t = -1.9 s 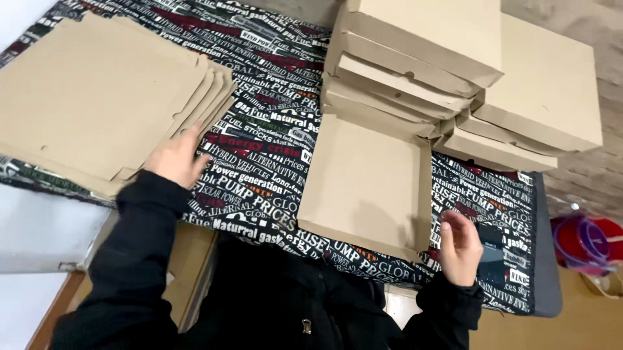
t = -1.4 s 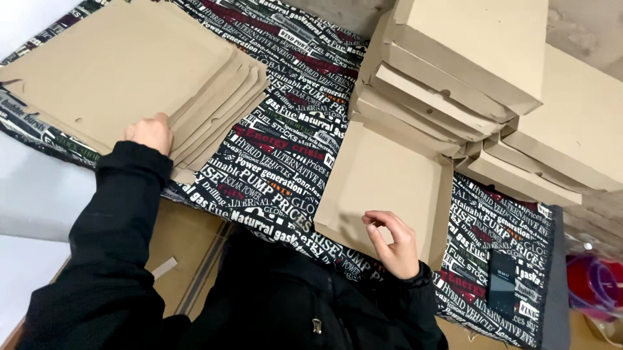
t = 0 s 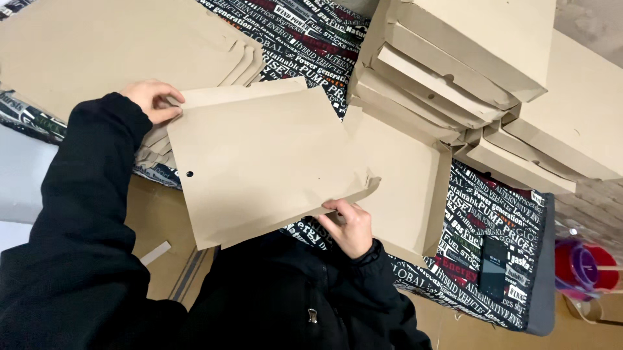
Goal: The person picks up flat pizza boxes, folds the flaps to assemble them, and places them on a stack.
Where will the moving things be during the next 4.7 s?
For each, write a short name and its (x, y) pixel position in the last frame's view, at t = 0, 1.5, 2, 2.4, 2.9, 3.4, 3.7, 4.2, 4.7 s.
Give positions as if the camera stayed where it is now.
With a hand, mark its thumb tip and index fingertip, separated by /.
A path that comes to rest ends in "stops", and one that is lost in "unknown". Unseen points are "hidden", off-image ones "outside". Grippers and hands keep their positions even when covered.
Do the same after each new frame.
brown cardboard pizza box lid: (268, 160) (268, 168) (263, 173) (251, 176) (270, 145) (261, 152) (265, 154) (272, 148) (281, 150)
left hand: (180, 113)/(184, 99) (160, 111)/(164, 103) (170, 122)/(172, 108) (137, 93)/(169, 109) (154, 124)/(168, 112) (94, 145)/(163, 124) (120, 170)/(161, 148) (155, 152)/(164, 159) (185, 178)/(178, 172)
right hand: (317, 216)/(324, 207) (320, 218)/(327, 205) (318, 222)/(324, 208) (316, 223)/(323, 208) (367, 191)/(398, 163) (357, 195)/(374, 190) (372, 194)/(384, 187) (366, 200)/(365, 199) (367, 194)/(363, 204)

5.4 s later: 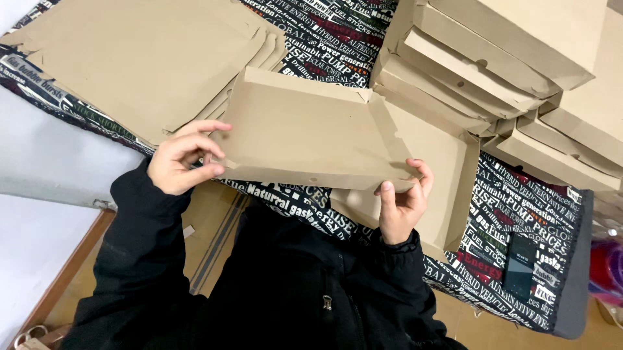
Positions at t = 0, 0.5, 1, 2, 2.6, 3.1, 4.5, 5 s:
brown cardboard pizza box lid: (310, 132) (299, 124) (322, 171) (357, 177) (537, 202) outside (422, 174) (414, 178)
left hand: (224, 169)/(218, 164) (196, 168)/(185, 158) (202, 178)/(190, 167) (248, 176)/(243, 165) (328, 216)/(337, 168) (347, 204)/(338, 194) (321, 156)/(324, 127) (394, 102)/(377, 98)
right hand: (385, 183)/(382, 192) (378, 204)/(392, 182) (477, 196)/(476, 188) (482, 189)/(490, 179) outside outside (395, 223)/(422, 205) (458, 234)/(455, 248)

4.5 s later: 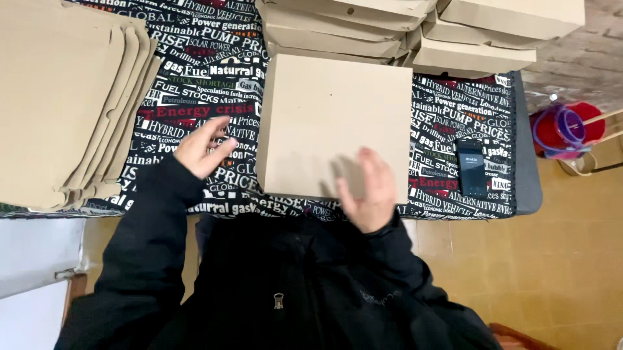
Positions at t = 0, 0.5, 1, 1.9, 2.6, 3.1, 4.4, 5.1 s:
brown cardboard pizza box lid: (337, 128) (341, 131) (335, 128) (320, 137) (305, 141) (288, 132) (397, 89) (598, 4)
left hand: (237, 147)/(228, 115) (296, 57)/(279, 59) (293, 42)/(278, 60) (275, 49)/(252, 59) (254, 70)/(259, 79) (262, 75)/(251, 68) (314, 251)/(336, 175) (515, 65)/(517, 29)
right hand: (331, 187)/(348, 159) (402, 168)/(407, 180) (398, 165)/(405, 170) (395, 170)/(397, 162) (389, 169)/(397, 145) (371, 160)/(371, 135) (467, 164)/(478, 138) (610, 111)/outside

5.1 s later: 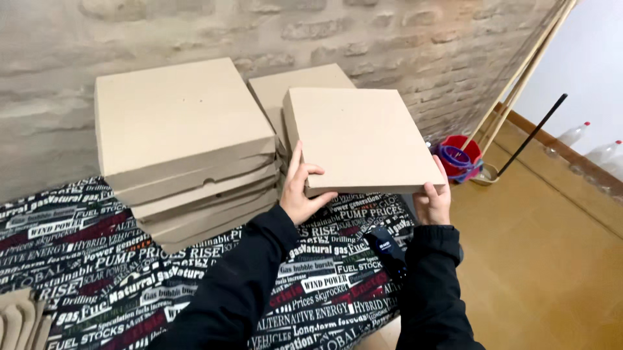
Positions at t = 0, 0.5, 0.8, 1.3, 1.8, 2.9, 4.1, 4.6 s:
brown cardboard pizza box lid: (358, 138) (330, 108) (314, 90) (274, 136) stops
brown cardboard pizza box base: outside outside outside outside outside outside (210, 311) (204, 315)
left hand: (336, 192)/(320, 173) (315, 169)/(291, 143) (299, 152)/(298, 140) (260, 254)/(253, 237) outside outside outside outside
right hand: (424, 182)/(435, 156) (393, 137)/(399, 123) (376, 116)/(387, 104) (361, 132)/(377, 118) (220, 323)/(213, 314) outside outside outside/(265, 346)

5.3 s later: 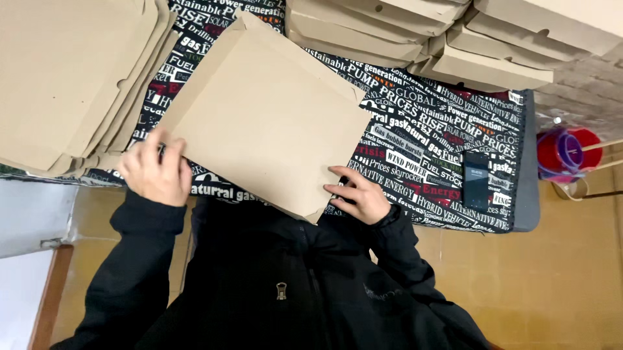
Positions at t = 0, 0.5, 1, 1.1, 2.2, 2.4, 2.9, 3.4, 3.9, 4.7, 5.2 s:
brown cardboard pizza box base: (265, 117) (261, 108) (271, 118) (270, 114) (323, 141) (303, 129) (272, 125) (267, 122) (285, 120) (363, 129) (363, 129)
brown cardboard pizza box lid: (56, 70) (56, 70) (56, 70) (56, 70) (56, 70) (56, 70) (56, 70) (56, 70) (56, 70) outside outside
left hand: (172, 159)/(172, 144) (309, 225)/(290, 212) (299, 214)/(282, 220) (299, 213)/(285, 220) (298, 237)/(286, 229) (251, 219)/(248, 208) (188, 185)/(191, 182) (185, 183)/(187, 180) (211, 183)/(216, 180) (103, 127)/(87, 122) (57, 137)/(71, 127)
right hand: (332, 196)/(326, 185) (314, 181)/(315, 175) (315, 188)/(318, 183) (317, 185)/(318, 181) (314, 229)/(327, 221) (351, 214)/(350, 201) (366, 95)/(365, 96) (363, 80)/(364, 85) (364, 76)/(365, 65) (295, 207)/(288, 187) (231, 186)/(226, 181)

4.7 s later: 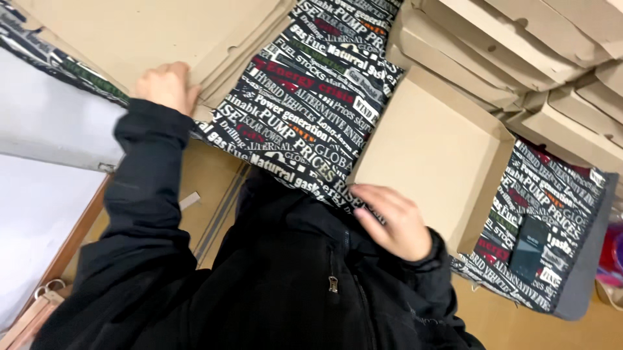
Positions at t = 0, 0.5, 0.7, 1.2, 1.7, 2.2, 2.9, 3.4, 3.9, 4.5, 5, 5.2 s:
brown cardboard pizza box lid: (146, 29) (146, 26) (166, 25) (244, 91) (247, 73) (260, 73) (259, 73) (294, 79) (290, 73) (283, 75) stops
left hand: (205, 81)/(195, 73) (167, 78)/(180, 73) (138, 73)/(152, 69) (137, 69)/(144, 66) (229, 180)/(230, 166) (237, 165)/(229, 166) (184, 133)/(181, 126) (177, 130)/(175, 125) (178, 129)/(176, 124) (168, 127)/(166, 123) stops
right hand: (356, 209)/(356, 188) (303, 169)/(300, 164) (309, 161)/(306, 157) (300, 166)/(291, 159) (294, 143)/(297, 139) (296, 144)/(299, 140) (397, 147)/(412, 135) (384, 159)/(379, 138) (360, 167)/(351, 141) (370, 175)/(358, 146) (351, 165)/(358, 170) (356, 172)/(347, 155)

